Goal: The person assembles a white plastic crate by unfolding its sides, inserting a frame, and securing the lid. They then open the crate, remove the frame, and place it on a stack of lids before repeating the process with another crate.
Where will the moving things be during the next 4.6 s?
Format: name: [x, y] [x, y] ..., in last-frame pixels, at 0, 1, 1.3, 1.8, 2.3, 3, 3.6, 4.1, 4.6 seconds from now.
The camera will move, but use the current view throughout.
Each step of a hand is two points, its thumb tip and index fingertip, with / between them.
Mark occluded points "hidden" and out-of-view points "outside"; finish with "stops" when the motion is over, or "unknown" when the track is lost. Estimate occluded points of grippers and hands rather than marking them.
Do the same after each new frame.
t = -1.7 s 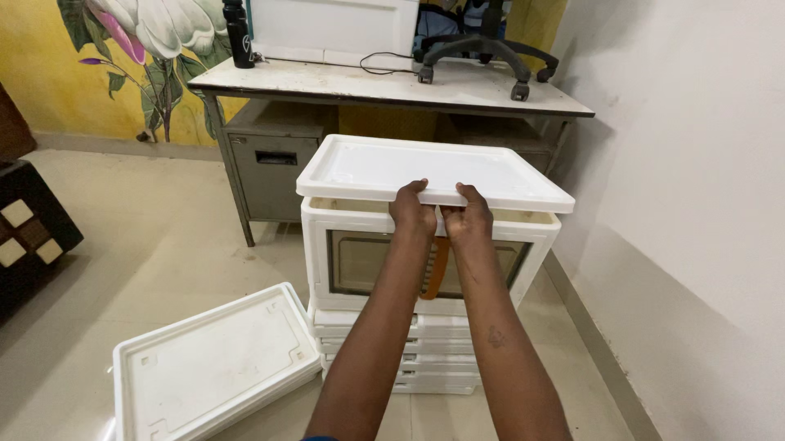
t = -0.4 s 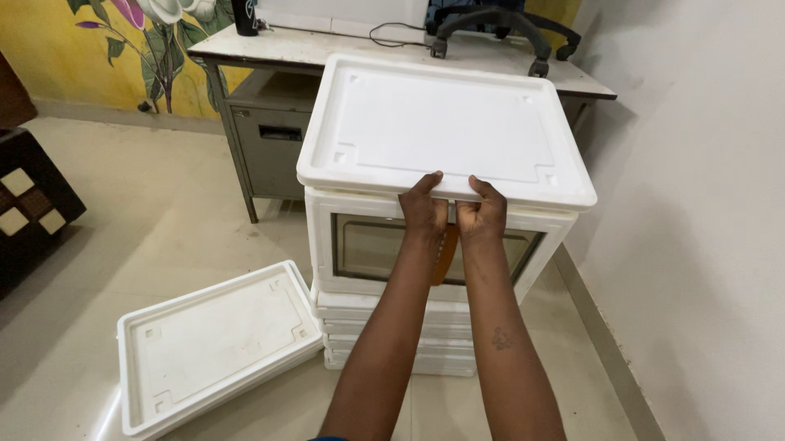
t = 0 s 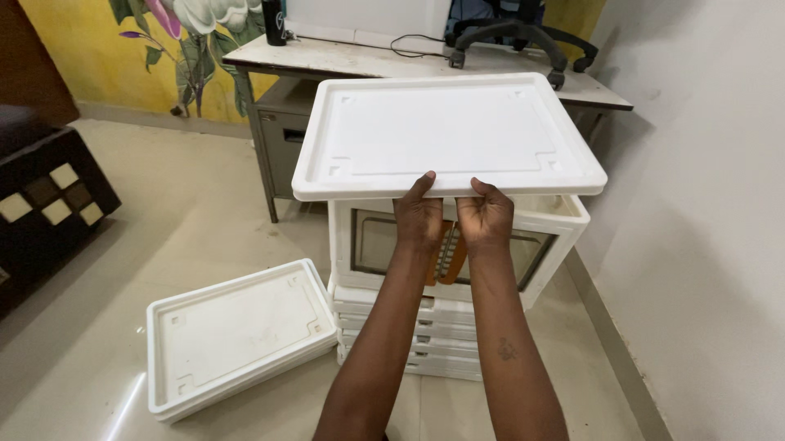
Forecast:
white plastic lid: [442, 132] [133, 217] [124, 258] [185, 291] [211, 300] [234, 330] [236, 340] stops
left hand: [429, 175]/[422, 163] [108, 297]/[74, 280] [108, 333]/[87, 322] [167, 362]/[154, 350] [197, 364]/[185, 360] [228, 383]/[218, 381] [229, 378]/[239, 379] [288, 301]/[304, 288] [359, 268]/[376, 245]
right hand: [476, 179]/[479, 168] [186, 268]/[188, 248] [173, 312]/[180, 295] [220, 347]/[230, 332] [242, 352]/[250, 342] [262, 364]/[266, 357] [274, 353]/[271, 359] [358, 292]/[348, 282] [486, 269]/[471, 246]

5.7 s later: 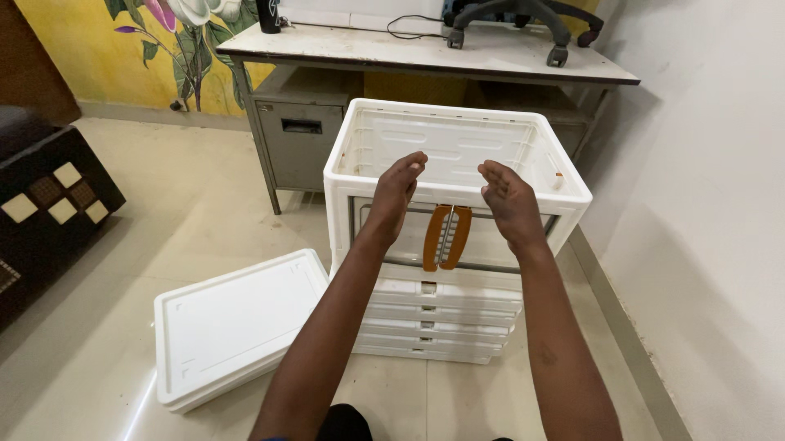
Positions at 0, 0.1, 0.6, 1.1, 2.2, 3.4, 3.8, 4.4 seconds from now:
left hand: [416, 165]/[424, 154] [426, 169]/[427, 152] [434, 197]/[435, 179] [427, 205]/[442, 190] [433, 176]/[437, 165] [412, 168]/[400, 168] [418, 166]/[388, 168] [417, 172]/[388, 166]
right hand: [481, 188]/[485, 162] [479, 192]/[481, 168] [470, 200]/[468, 190] [474, 198]/[467, 192] [474, 162]/[467, 173] [478, 165]/[477, 176] [477, 172]/[474, 179] [484, 173]/[480, 175]

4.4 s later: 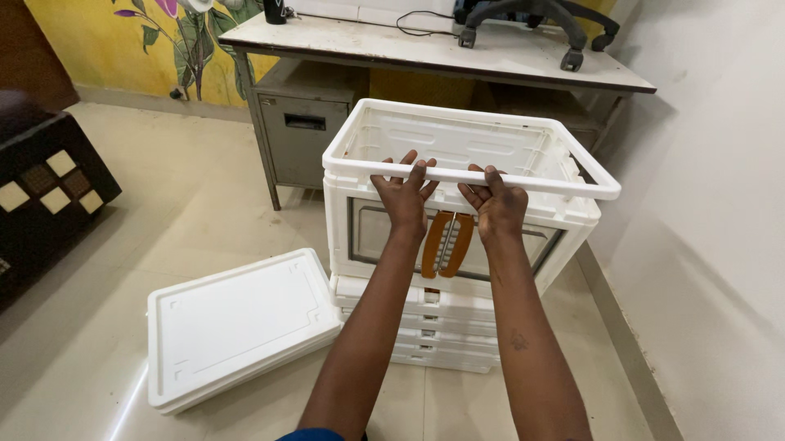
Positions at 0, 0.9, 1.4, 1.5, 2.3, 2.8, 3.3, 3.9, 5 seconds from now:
white rectangular plastic frame: [465, 142] [451, 146] [456, 139] [457, 139] [458, 144] [456, 151] [453, 147] [451, 148] [452, 123]
left hand: [420, 165]/[390, 159] [408, 166]/[378, 161] [410, 165]/[378, 158] [409, 165]/[380, 159] [413, 168]/[383, 160] [356, 159]/[319, 165] [355, 168]/[314, 159] [354, 164]/[316, 156] [348, 161]/[315, 155]
right hand: [491, 168]/[486, 169] [579, 182]/[585, 178] [589, 189]/[587, 184] [590, 188]/[590, 182] [592, 194]/[592, 187] stops

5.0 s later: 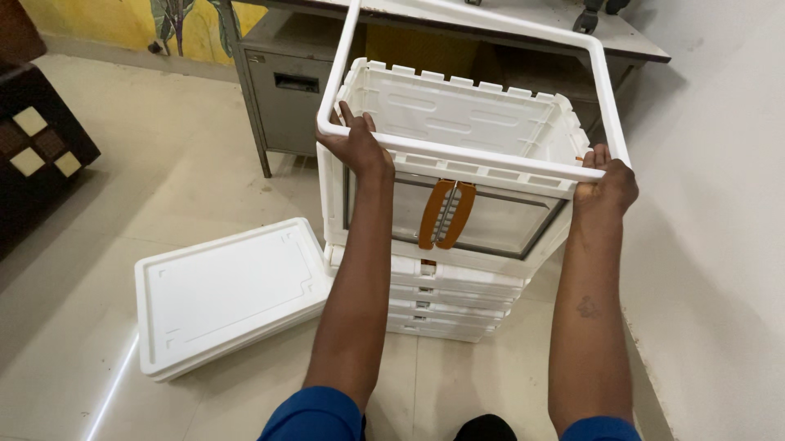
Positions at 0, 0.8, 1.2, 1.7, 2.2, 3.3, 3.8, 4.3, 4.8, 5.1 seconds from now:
white rectangular plastic frame: [473, 81] [472, 77] [439, 79] [337, 77] [209, 101] [144, 226] [205, 231] [234, 280] [232, 280] [231, 290]
left hand: [360, 119]/[324, 111] [355, 114]/[319, 108] [316, 118]/[269, 114] [243, 152]/[189, 143] [122, 203]/[46, 198] [142, 302]/[127, 297] [196, 305]/[187, 299] [225, 331]/[219, 328] [229, 325]/[234, 334] [230, 313]/[250, 311]
right hand: [614, 167]/[611, 158] [614, 152]/[609, 144] [585, 144]/[583, 140] [499, 124]/[500, 113] [333, 159]/[343, 150] [232, 270]/[243, 261] [249, 285]/[255, 282] [273, 311]/[276, 311] [276, 315]/[278, 319] [287, 303]/[287, 303]

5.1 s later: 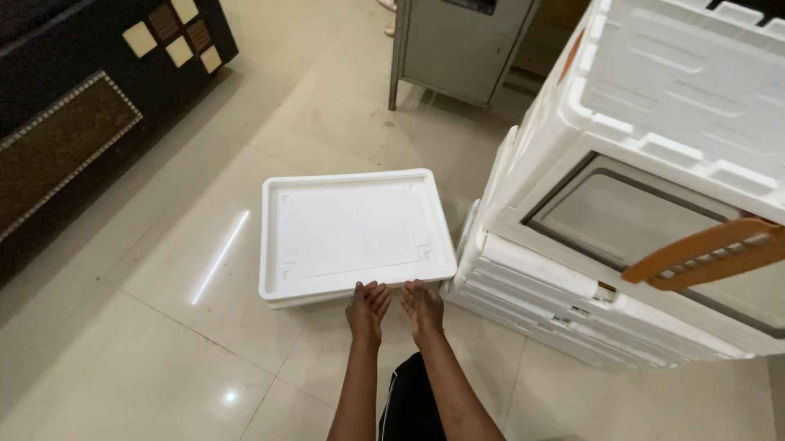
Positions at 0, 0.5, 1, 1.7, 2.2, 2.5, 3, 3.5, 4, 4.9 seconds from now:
white folding crate with orange handles: [662, 165] [662, 165] [662, 165] [662, 165] [662, 165] [662, 165] [662, 165] [681, 219] [705, 225] outside
left hand: [359, 283]/[376, 283] [463, 265]/[489, 236] [662, 269]/[672, 213] outside outside/[774, 70] [775, 70]/[741, 68] [751, 98]/[717, 91] [757, 100]/[726, 95] [767, 100]/[732, 90] [773, 99]/[749, 77]
right hand: [415, 284]/[413, 281] [632, 300]/[626, 270] outside outside outside outside [732, 122]/outside [722, 132]/outside [721, 163]/[784, 105] outside

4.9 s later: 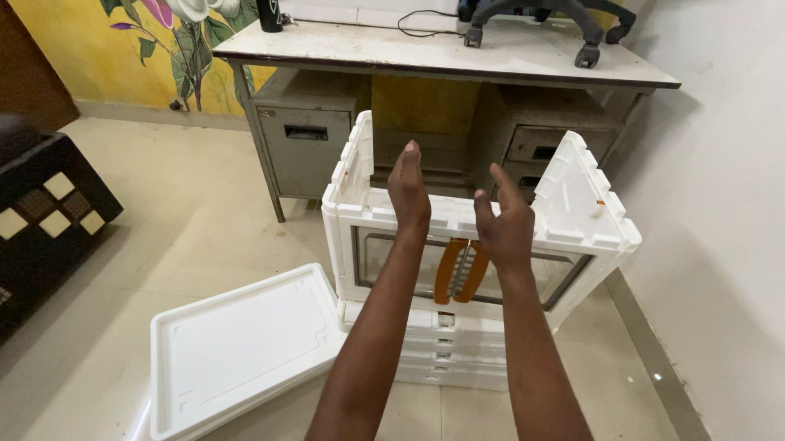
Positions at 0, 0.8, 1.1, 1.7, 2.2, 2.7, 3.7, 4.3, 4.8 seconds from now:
white folding crate with orange handles: [469, 233] [469, 233] [469, 233] [469, 237] [464, 231] [455, 234] [455, 234] [455, 229] [446, 223]
left hand: [407, 148]/[411, 140] [431, 210]/[434, 182] [432, 215]/[435, 188] [372, 203]/[371, 177] [375, 209]/[377, 186] [354, 225]/[359, 200] [331, 243]/[333, 214] [420, 240]/[419, 218] [403, 240]/[402, 223]
right hand: [478, 191]/[495, 167] [466, 226]/[462, 184] [459, 223]/[465, 185] [456, 217]/[452, 200] [459, 224]/[460, 184] [480, 232]/[500, 200] [600, 254]/[622, 231] [579, 221]/[590, 205] [475, 249]/[472, 231]

